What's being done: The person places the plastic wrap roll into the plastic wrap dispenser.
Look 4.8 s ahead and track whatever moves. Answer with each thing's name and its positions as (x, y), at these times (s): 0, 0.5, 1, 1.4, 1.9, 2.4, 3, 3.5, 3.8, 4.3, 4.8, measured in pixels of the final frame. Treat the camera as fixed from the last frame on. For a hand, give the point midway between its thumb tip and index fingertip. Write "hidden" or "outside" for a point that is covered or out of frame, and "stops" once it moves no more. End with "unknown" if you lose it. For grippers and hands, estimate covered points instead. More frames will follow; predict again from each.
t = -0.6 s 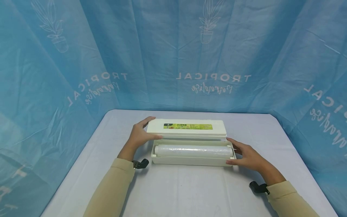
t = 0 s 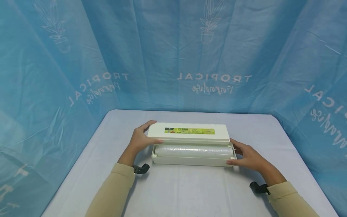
white dispenser lid with green label: (189, 131) (190, 134) (191, 137) (192, 140) (193, 142) (194, 143) stops
left hand: (156, 130) (157, 133) (157, 135) (158, 138) (159, 140) (159, 142) stops

